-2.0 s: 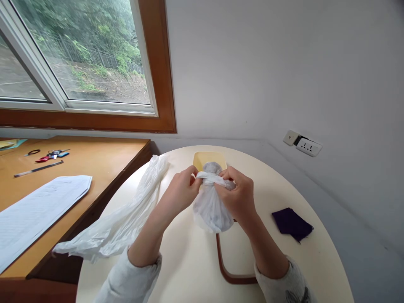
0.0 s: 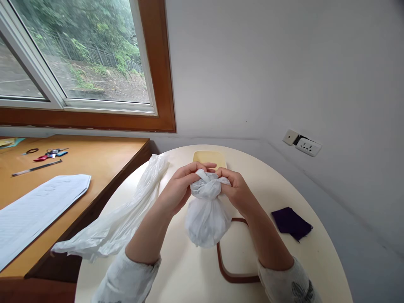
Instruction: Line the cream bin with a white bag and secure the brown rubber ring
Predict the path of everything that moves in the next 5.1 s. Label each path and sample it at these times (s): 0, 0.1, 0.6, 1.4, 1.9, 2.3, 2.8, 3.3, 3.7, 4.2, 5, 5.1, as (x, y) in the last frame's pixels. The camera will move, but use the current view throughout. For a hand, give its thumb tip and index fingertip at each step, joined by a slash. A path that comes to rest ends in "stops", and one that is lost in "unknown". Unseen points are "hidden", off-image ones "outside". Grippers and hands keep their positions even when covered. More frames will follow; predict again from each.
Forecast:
white plastic bag with paper scraps: (207, 212) (207, 209) (213, 211) (205, 203) (191, 211) (186, 218) (184, 216) (212, 191) (219, 193) (198, 180) (205, 174) (205, 174)
left hand: (204, 176)/(206, 176) (204, 175)/(206, 175) (203, 176)/(207, 177) (195, 171)/(198, 169) (198, 177)/(204, 175) (207, 186)/(199, 198) (198, 173)/(185, 187) (207, 197)/(205, 185) (215, 193)/(213, 186) (174, 173)/(185, 167) (151, 152)/(151, 157) (142, 149)/(143, 154)
right hand: (217, 186)/(219, 187) (218, 185)/(221, 187) (223, 185)/(222, 181) (231, 167)/(229, 160) (244, 167)/(248, 158) (276, 171)/(249, 170) (237, 187)/(226, 172) (236, 175)/(238, 172) (223, 188)/(228, 182) (250, 176)/(244, 178) (287, 157)/(293, 153) (294, 157)/(298, 152)

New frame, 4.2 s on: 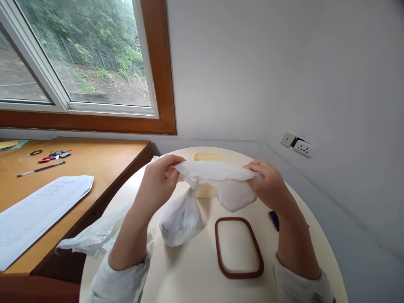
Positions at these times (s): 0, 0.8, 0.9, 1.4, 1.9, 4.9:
white plastic bag with paper scraps: (199, 178) (205, 172) (205, 172) (210, 180) (209, 195) (170, 228)
left hand: (177, 172)/(187, 166) (156, 152)/(156, 157) (147, 150)/(148, 154) (148, 153)/(148, 154) (150, 154)/(140, 147) (154, 188)/(158, 206)
right hand: (247, 175)/(242, 177) (281, 157)/(286, 153) (287, 157)/(291, 153) (284, 154)/(281, 154) (261, 157)/(256, 158) (195, 230)/(172, 221)

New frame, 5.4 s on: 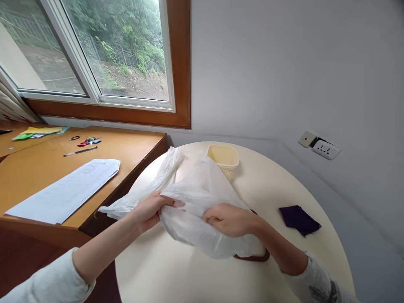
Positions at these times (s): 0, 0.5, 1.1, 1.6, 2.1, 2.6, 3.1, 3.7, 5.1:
white plastic bag with paper scraps: (202, 206) (203, 212) (207, 230) (208, 180) (227, 166) (227, 163) (228, 166) (236, 160) hidden
left hand: (179, 204)/(181, 196) (190, 202)/(185, 199) (201, 216)/(196, 197) (206, 185)/(203, 161) (216, 150)/(214, 144) (213, 139)/(209, 144) (220, 152)/(217, 154) (224, 145)/(224, 148) unknown
right hand: (216, 221)/(211, 233) (215, 200)/(215, 192) (218, 230)/(215, 190) (226, 185)/(222, 148) (236, 161)/(236, 142) (242, 142)/(235, 142) (227, 150)/(229, 153) (258, 129)/(253, 132) unknown

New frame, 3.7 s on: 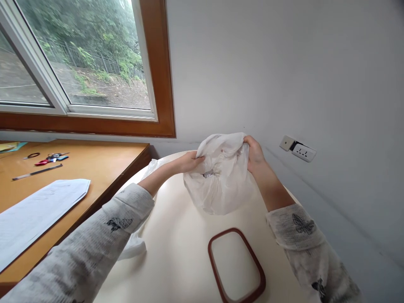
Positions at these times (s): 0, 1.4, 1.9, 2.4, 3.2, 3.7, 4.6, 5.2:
white plastic bag with paper scraps: (219, 174) hidden (208, 184) (204, 189) (209, 196) (211, 203) stops
cream plastic bin: (205, 179) (205, 179) (205, 179) (205, 179) (207, 190) stops

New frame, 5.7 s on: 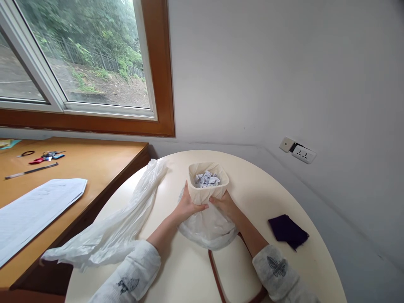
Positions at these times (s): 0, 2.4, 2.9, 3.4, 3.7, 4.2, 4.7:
white plastic bag with paper scraps: (208, 205) (210, 196) (211, 198) (211, 195) (209, 189) stops
cream plastic bin: (208, 191) (212, 185) (212, 184) (212, 182) stops
brown rubber ring: (237, 269) (237, 269) (237, 269) (237, 269) (237, 269) (239, 271) (270, 250)
left hand: (208, 205)/(191, 175) (213, 189)/(203, 173) (212, 194)/(204, 180) (210, 197)/(197, 177) (204, 198)/(194, 178) (204, 195)/(192, 176) (205, 193)/(194, 175)
right hand: (209, 197)/(210, 178) (231, 169)/(214, 167) (221, 177)/(212, 175) (233, 173)/(227, 166) (233, 194)/(229, 185) outside (296, 293)/(296, 291)

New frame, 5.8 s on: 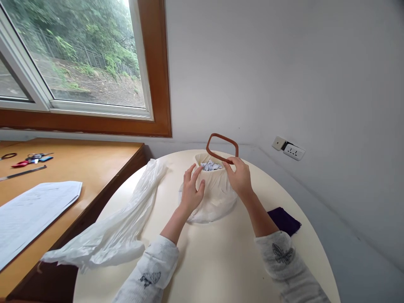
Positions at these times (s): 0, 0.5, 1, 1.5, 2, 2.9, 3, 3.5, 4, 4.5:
white plastic bag with paper scraps: (210, 189) (211, 190) (212, 195) stops
brown rubber ring: (222, 149) (233, 150) (218, 163) (215, 162) (215, 163) (213, 162) (214, 162) (214, 164) stops
left hand: (203, 180)/(203, 166) (206, 179)/(206, 171) (199, 178)/(205, 174) (202, 179)/(205, 166) (206, 182)/(210, 167) (207, 182)/(210, 167) (207, 182)/(210, 167) (203, 178)/(211, 169) (211, 164)/(211, 164) (213, 164)/(210, 159)
right hand: (225, 162)/(223, 162) (232, 166)/(230, 165) (209, 168)/(212, 172) (208, 170)/(209, 169) (215, 173)/(211, 170) (225, 158)/(223, 155) (224, 158)/(224, 153) (227, 161)/(223, 160) (224, 162)/(223, 162) (226, 159)/(223, 155)

